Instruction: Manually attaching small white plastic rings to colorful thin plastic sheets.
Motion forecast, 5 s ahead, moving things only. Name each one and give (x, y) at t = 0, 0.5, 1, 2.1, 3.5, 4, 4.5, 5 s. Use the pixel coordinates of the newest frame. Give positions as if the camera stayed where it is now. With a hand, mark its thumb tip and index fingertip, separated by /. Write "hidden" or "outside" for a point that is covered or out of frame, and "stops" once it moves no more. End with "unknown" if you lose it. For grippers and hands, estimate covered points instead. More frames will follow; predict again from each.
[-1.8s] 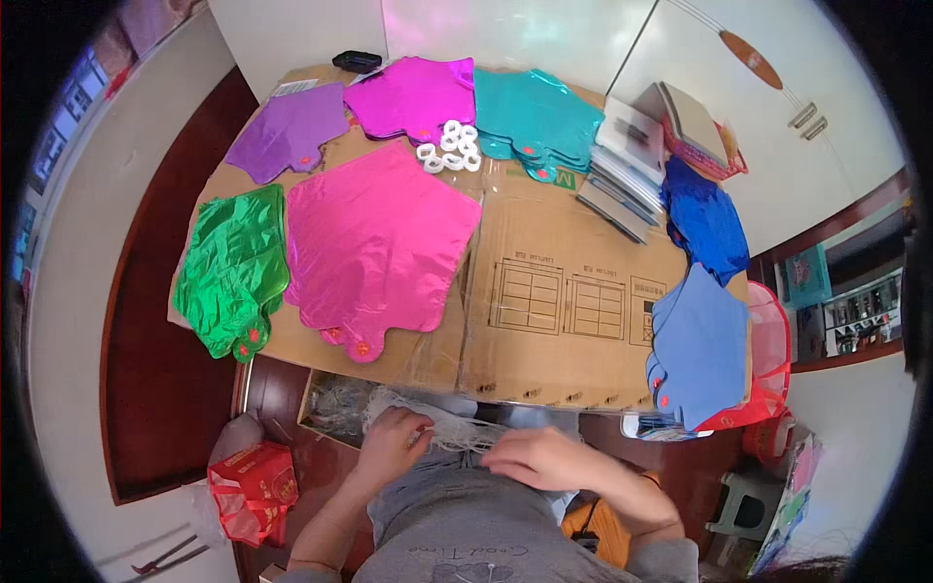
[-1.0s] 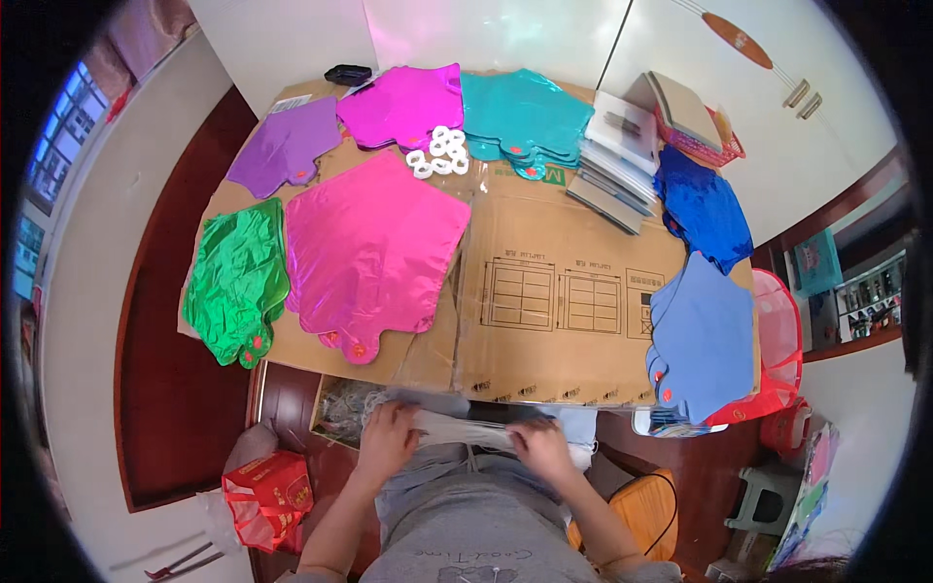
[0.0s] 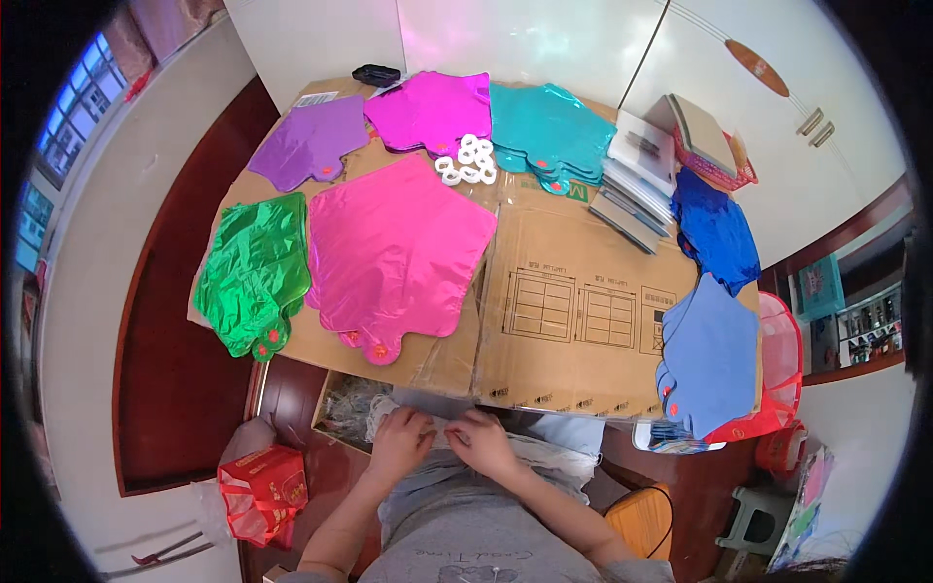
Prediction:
bundle of white ribbon strands: (442, 433) (437, 433) (441, 431) (445, 435) (473, 440) stops
white ribbon strand / coil: hidden hidden hidden (433, 449) (264, 385) (335, 415) (414, 439) (405, 457)
left hand: (430, 435)/(425, 424) (428, 434)/(423, 417) (430, 428)/(420, 415) (431, 426)/(417, 411) (219, 360)/(218, 381) (431, 497)/(432, 490) (395, 429)/(398, 417) (393, 455)/(404, 447)
right hand: (449, 435)/(454, 430) (443, 432)/(445, 427) (446, 431)/(454, 424) (447, 473)/(450, 474) (708, 456)/(711, 455) (432, 490)/(414, 439) (433, 454)/(428, 452) (416, 460)/(412, 452)

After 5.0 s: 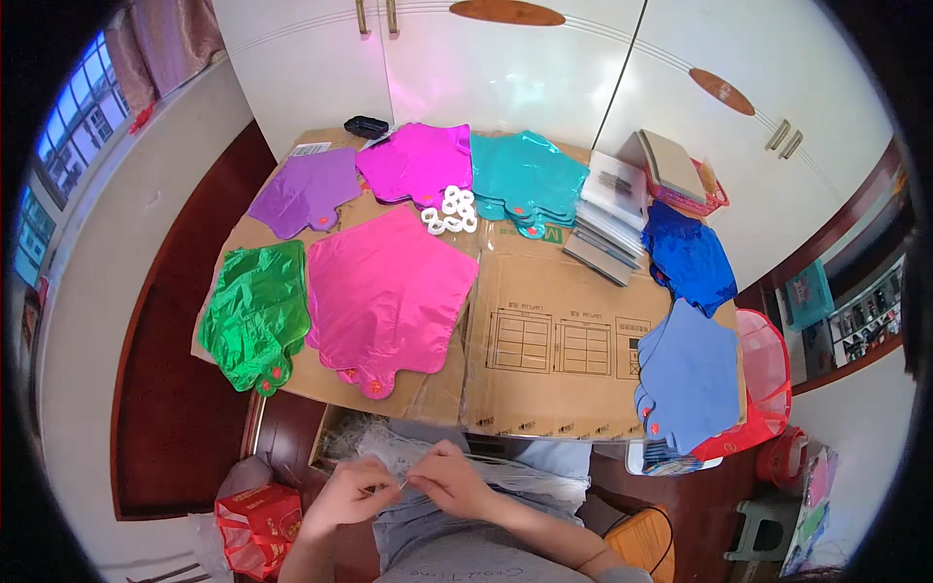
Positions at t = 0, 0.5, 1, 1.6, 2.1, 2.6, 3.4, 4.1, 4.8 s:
bundle of white ribbon strands: (464, 463) (448, 461) (447, 460) (448, 462) (450, 464) (438, 475) (473, 462) stops
white ribbon strand / coil: (401, 484) (372, 456) (373, 474) (367, 465) (137, 315) (286, 423) (459, 487) (437, 495) (452, 499)
left hand: (390, 482)/(399, 475) (367, 465)/(375, 468) (373, 471)/(372, 474) (366, 467)/(367, 476) (56, 307)/(61, 284) unknown
right hand: (411, 487)/(408, 480) (397, 482)/(393, 478) (392, 475)/(385, 469) (389, 478)/(384, 474) (396, 465)/(395, 461) (410, 483)/(407, 460) (465, 497)/(460, 491) (461, 509)/(459, 507) (461, 511)/(453, 510)

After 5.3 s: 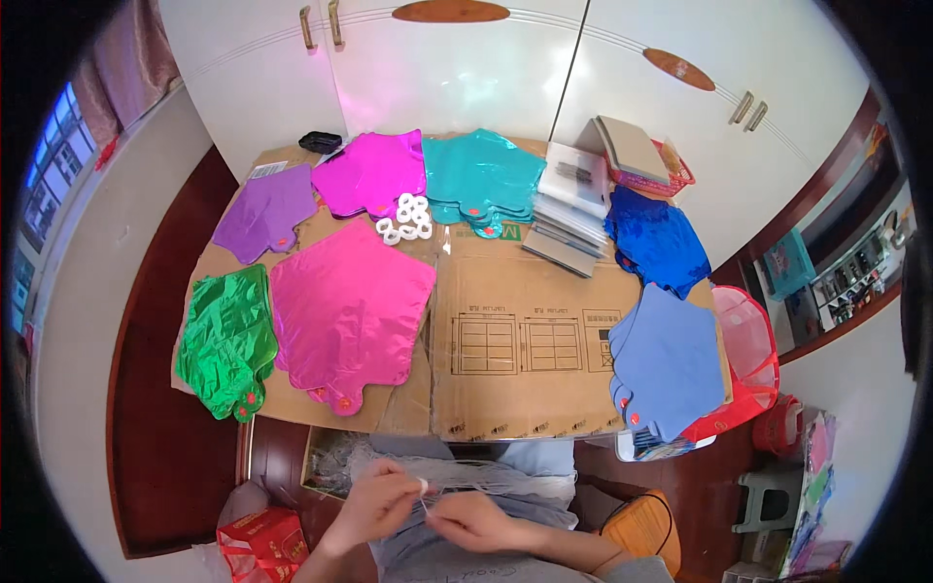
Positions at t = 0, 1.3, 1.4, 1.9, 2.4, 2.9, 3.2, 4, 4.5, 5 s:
bundle of white ribbon strands: (442, 474) (442, 474) (442, 474) (442, 474) (442, 474) (442, 474) (442, 474) (422, 486) (433, 479) (419, 474)
white ribbon strand / coil: (423, 487) (412, 513) (414, 481) (423, 490) (446, 491) (440, 466) (443, 475) (438, 391) (378, 224) (377, 226)
left hand: (414, 502)/(426, 497) (415, 517)/(427, 510) (417, 509)/(427, 499) (427, 507)/(441, 495) (433, 498)/(449, 490) (438, 481)/(451, 460) (442, 488)/(448, 476) (429, 399)/(423, 393) (405, 242)/(407, 239) (394, 479)/(392, 471)
right hand: (438, 517)/(434, 512) (440, 507)/(435, 501) (438, 519)/(433, 513) (447, 504)/(445, 502) (455, 492)/(449, 482) (453, 478)/(455, 474) (452, 481)/(453, 465) (474, 461)/(475, 450) (487, 491)/(484, 482) (453, 477)/(449, 470)

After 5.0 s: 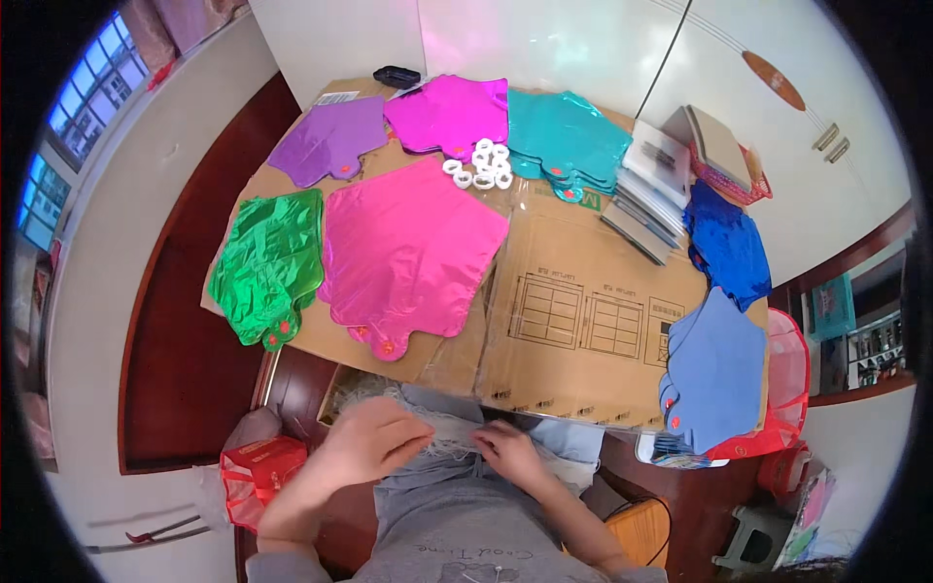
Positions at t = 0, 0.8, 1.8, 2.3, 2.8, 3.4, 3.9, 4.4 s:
bundle of white ribbon strands: (449, 434) (427, 431) (455, 437) (441, 430) (474, 437) stops
white ribbon strand / coil: hidden hidden hidden (268, 388) (343, 424) (460, 463) (406, 476) (398, 464)
left hand: (424, 437)/(424, 428) (366, 411)/(366, 402) (439, 439)/(433, 439) (210, 369)/(198, 372) (373, 484)/(372, 475) (445, 438)/(454, 433) (389, 484)/(404, 480) (384, 462)/(387, 463)
right hand: (479, 443)/(477, 434) (486, 450)/(488, 445) (489, 456)/(490, 449) (509, 456)/(506, 448) (443, 493)/(442, 442) (465, 481)/(460, 473) (427, 470)/(424, 463) (411, 474)/(407, 465)

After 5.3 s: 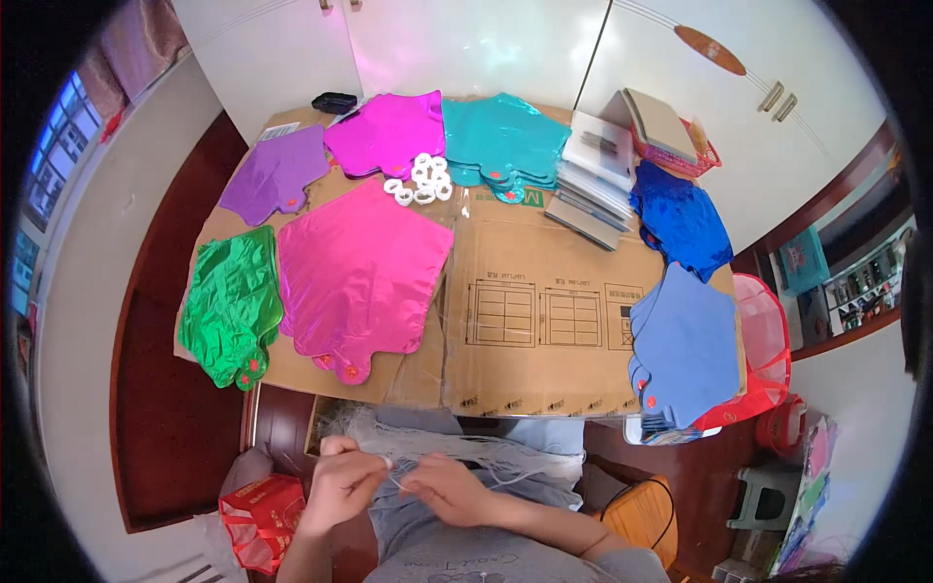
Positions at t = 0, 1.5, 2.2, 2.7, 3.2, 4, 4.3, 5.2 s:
bundle of white ribbon strands: (440, 447) (425, 444) (434, 441) (440, 443) (461, 456) stops
white ribbon strand / coil: (389, 466) (375, 475) (286, 507) hidden (84, 409) (474, 462) (466, 432) (461, 479)
right hand: (409, 499)/(406, 494) (400, 480)/(389, 473) (388, 456)/(384, 449) (378, 460)/(374, 454) (303, 409)/(296, 399) (491, 481)/(484, 441) (485, 426)/(477, 422) (481, 462)/(471, 453)

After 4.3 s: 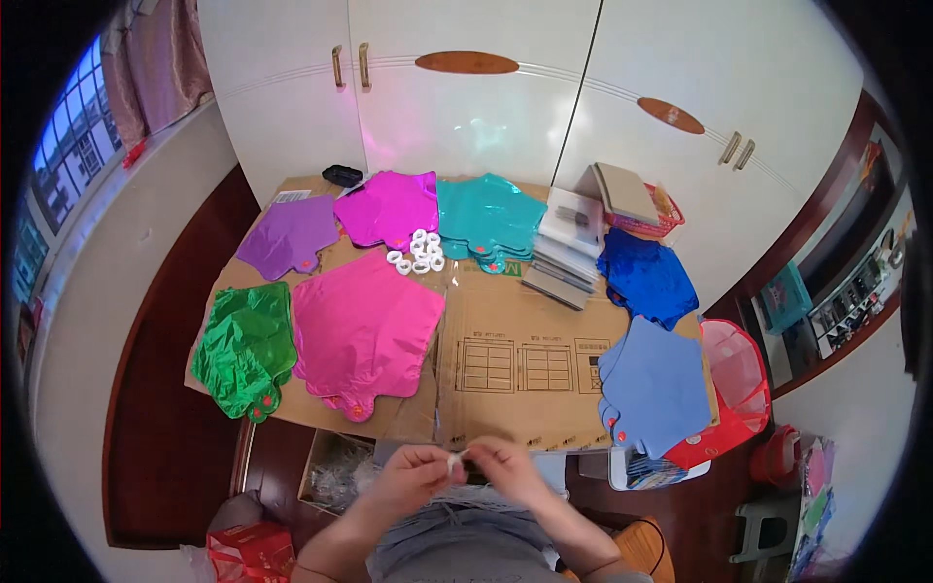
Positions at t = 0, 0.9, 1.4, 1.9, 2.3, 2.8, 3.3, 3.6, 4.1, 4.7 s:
white ribbon strand / coil: (455, 462) (451, 502) (456, 505) (455, 501) (446, 501) (448, 510) (455, 495) (460, 505) (448, 478) (450, 466)
left hand: (449, 469)/(455, 465) (443, 497)/(455, 489) (445, 502)/(456, 494) (444, 506)/(452, 499) (444, 505)/(453, 496) (440, 506)/(452, 499) (443, 503)/(455, 495) (443, 508)/(456, 500) (445, 494)/(456, 477) (448, 478)/(457, 468)
right hand: (472, 458)/(464, 456) (468, 489)/(460, 481) (465, 501)/(458, 493) (463, 505)/(456, 497) (460, 504)/(455, 500) (460, 502)/(456, 496) (468, 497)/(463, 492) (468, 497)/(465, 489) (458, 498)/(457, 488) (469, 488)/(467, 475)

